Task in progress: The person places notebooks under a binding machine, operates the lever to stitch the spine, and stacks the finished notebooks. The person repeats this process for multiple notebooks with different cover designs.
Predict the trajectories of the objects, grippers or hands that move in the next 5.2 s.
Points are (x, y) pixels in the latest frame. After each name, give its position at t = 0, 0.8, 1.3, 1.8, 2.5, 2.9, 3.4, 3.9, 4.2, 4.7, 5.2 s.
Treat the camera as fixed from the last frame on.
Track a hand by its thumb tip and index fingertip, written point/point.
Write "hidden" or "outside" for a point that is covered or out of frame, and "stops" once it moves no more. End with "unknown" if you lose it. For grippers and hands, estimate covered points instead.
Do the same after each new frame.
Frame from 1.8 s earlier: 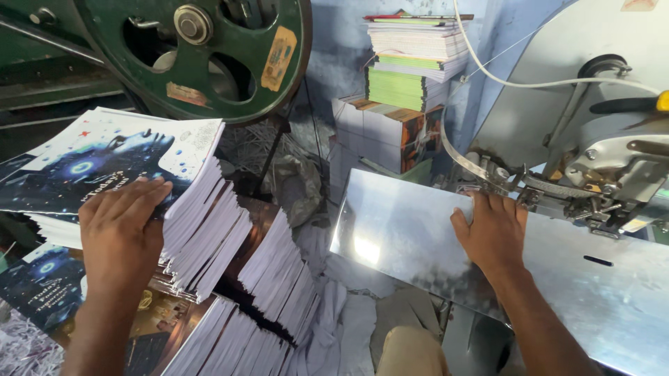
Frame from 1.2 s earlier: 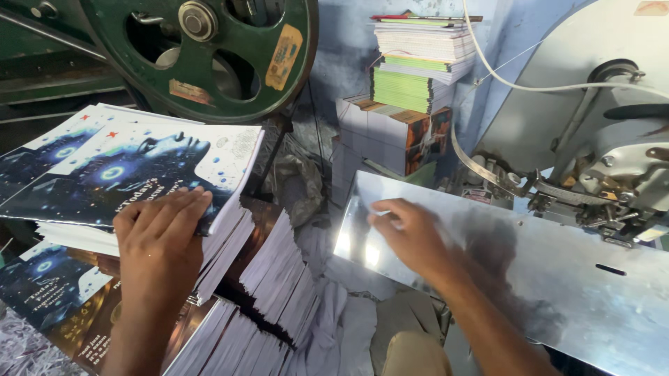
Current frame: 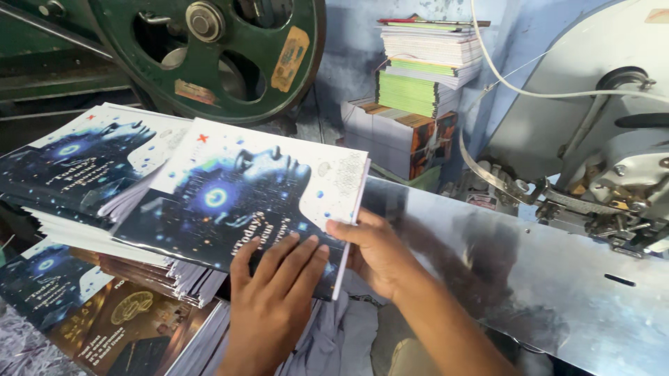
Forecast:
notebook with blue face cover: (249, 204) (390, 222) (452, 233) (473, 245) (505, 273) (509, 280) (502, 277) (473, 284) (451, 284) (417, 248) (385, 242)
left hand: (310, 274)/(320, 249) (411, 276)/(401, 242) (448, 213)/(446, 142) (468, 221)/(478, 174) (498, 250)/(507, 216) (471, 233)/(466, 204) (424, 249)/(421, 227) (402, 278)/(402, 257) (377, 282)/(379, 267) (345, 274)/(345, 255) (312, 265)/(311, 240)
right hand: (333, 223)/(325, 211) (463, 257)/(453, 238) (519, 276)/(502, 255) (539, 286)/(525, 266) (570, 315)/(555, 292) (585, 321)/(569, 299) (586, 320)/(570, 297) (566, 308)/(554, 283) (553, 304)/(561, 260) (515, 337)/(509, 276) (486, 321)/(466, 286)

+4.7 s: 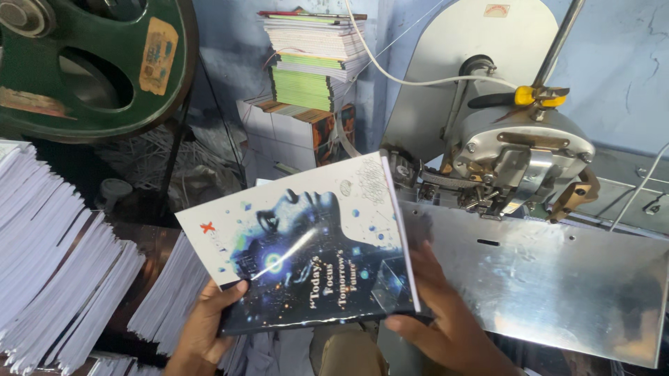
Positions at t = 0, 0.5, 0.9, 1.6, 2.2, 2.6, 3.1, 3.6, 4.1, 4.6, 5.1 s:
notebook with blue face cover: (308, 249) (272, 248) (251, 245) (281, 235) (308, 239) (318, 241) (328, 245) (336, 247) (363, 255) (389, 264) (413, 269)
left hand: (244, 287)/(245, 266) (199, 286)/(201, 258) (141, 277)/(176, 270) (191, 243)/(197, 232) (238, 200)/(244, 197) (259, 187)/(261, 189) (274, 189)/(259, 185) (283, 191)/(269, 188) (307, 196)/(289, 193) (331, 204)/(316, 209) (353, 210)/(337, 215)
right hand: (392, 321)/(386, 263) (366, 311)/(345, 281) (340, 299)/(326, 289) (353, 251)/(345, 248) (373, 235)/(367, 232) (382, 221)/(379, 224) (385, 228)/(400, 251) (398, 228)/(411, 251) (427, 233)/(443, 259) (457, 239)/(466, 263) (487, 244)/(488, 264)

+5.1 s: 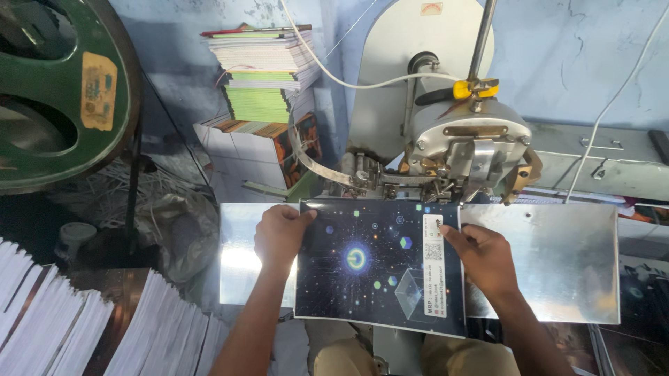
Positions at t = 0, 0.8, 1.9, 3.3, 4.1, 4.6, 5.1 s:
notebook with blue face cover: (379, 265) (401, 260) (401, 260) (439, 259) (456, 260) stops
left hand: (314, 216)/(300, 223) (336, 213)/(323, 194) (338, 215)/(322, 193) (374, 224)/(369, 205) (389, 225)/(383, 205) (389, 225)/(383, 205) (392, 230)/(386, 208)
right hand: (445, 230)/(450, 249) (475, 227)/(476, 199) (474, 224)/(477, 200) (474, 219)/(471, 195) (470, 217)/(478, 198) stops

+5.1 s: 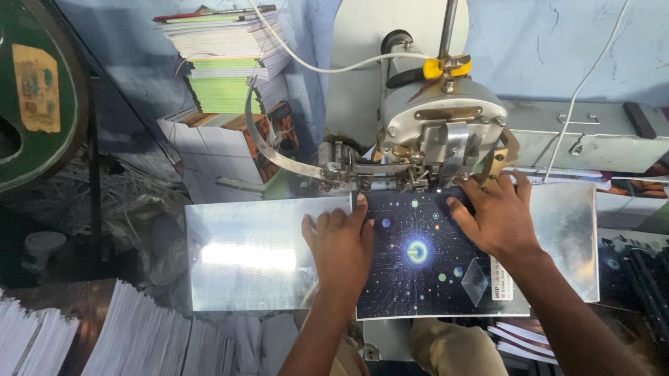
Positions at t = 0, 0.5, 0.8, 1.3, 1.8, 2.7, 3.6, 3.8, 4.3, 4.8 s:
notebook with blue face cover: (439, 252) (463, 251) (474, 251) (485, 251) (493, 251) (499, 251) stops
left hand: (370, 225)/(362, 202) (392, 222)/(384, 198) (401, 222)/(393, 198) (412, 223)/(406, 200) (421, 229)/(413, 204) (427, 234)/(418, 204) stops
right hand: (452, 205)/(460, 184) (453, 208)/(455, 184) (451, 209)/(451, 182) (439, 208)/(448, 186) (446, 208)/(455, 186) (452, 209)/(462, 186) (454, 209)/(464, 186) (454, 207)/(462, 183) (492, 224)/(497, 180) (526, 232)/(509, 176)

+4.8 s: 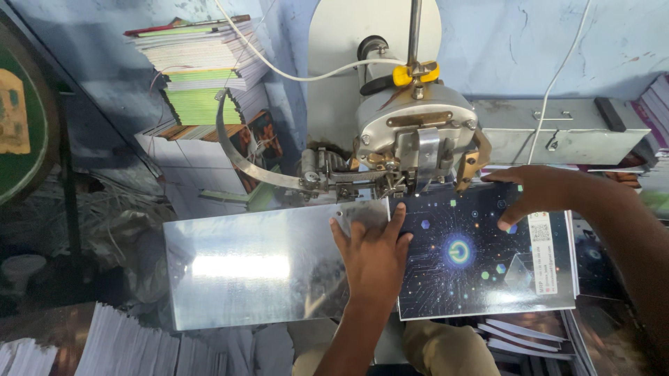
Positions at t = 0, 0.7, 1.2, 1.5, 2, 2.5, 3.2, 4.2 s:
notebook with blue face cover: (484, 251) (507, 244) (529, 236) (549, 226) (620, 189) outside (568, 175) (568, 209)
left hand: (410, 238)/(402, 209) (413, 241)/(396, 233) (412, 242)/(398, 233) (412, 242)/(399, 237) (414, 245)/(398, 239) (415, 248)/(399, 239) (415, 248)/(399, 241) (418, 243)/(406, 235)
right hand: (505, 230)/(487, 176) (526, 218)/(514, 190) (562, 199)/(568, 186) (594, 190)/(610, 179) outside outside (626, 204)/(626, 193) (512, 240)/(516, 210)

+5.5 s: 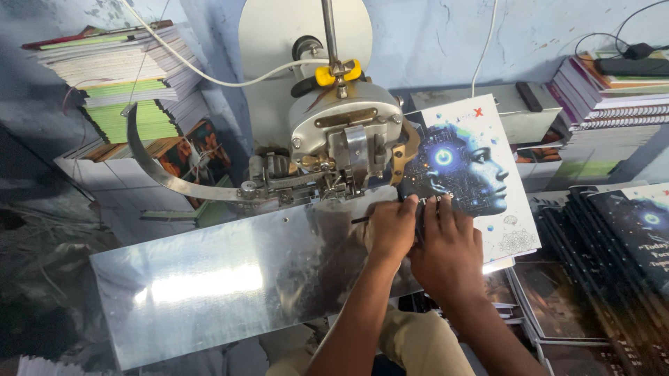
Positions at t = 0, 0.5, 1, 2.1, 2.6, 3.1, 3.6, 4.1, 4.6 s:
notebook with blue face cover: (467, 186) (472, 190) (467, 193) (479, 199) (508, 197) (575, 201) (566, 227) (519, 273) (495, 291)
left hand: (413, 198)/(413, 222) (415, 200)/(416, 227) (416, 201)/(420, 228) (418, 205)/(423, 229) (430, 212)/(429, 227) stops
right hand: (416, 246)/(432, 202) (438, 258)/(441, 224) (488, 252)/(498, 229) (517, 266)/(508, 257) (553, 267)/(547, 255) (601, 272)/(601, 256) (591, 294)/(592, 281) (550, 320)/(546, 314) (512, 311)/(514, 302)

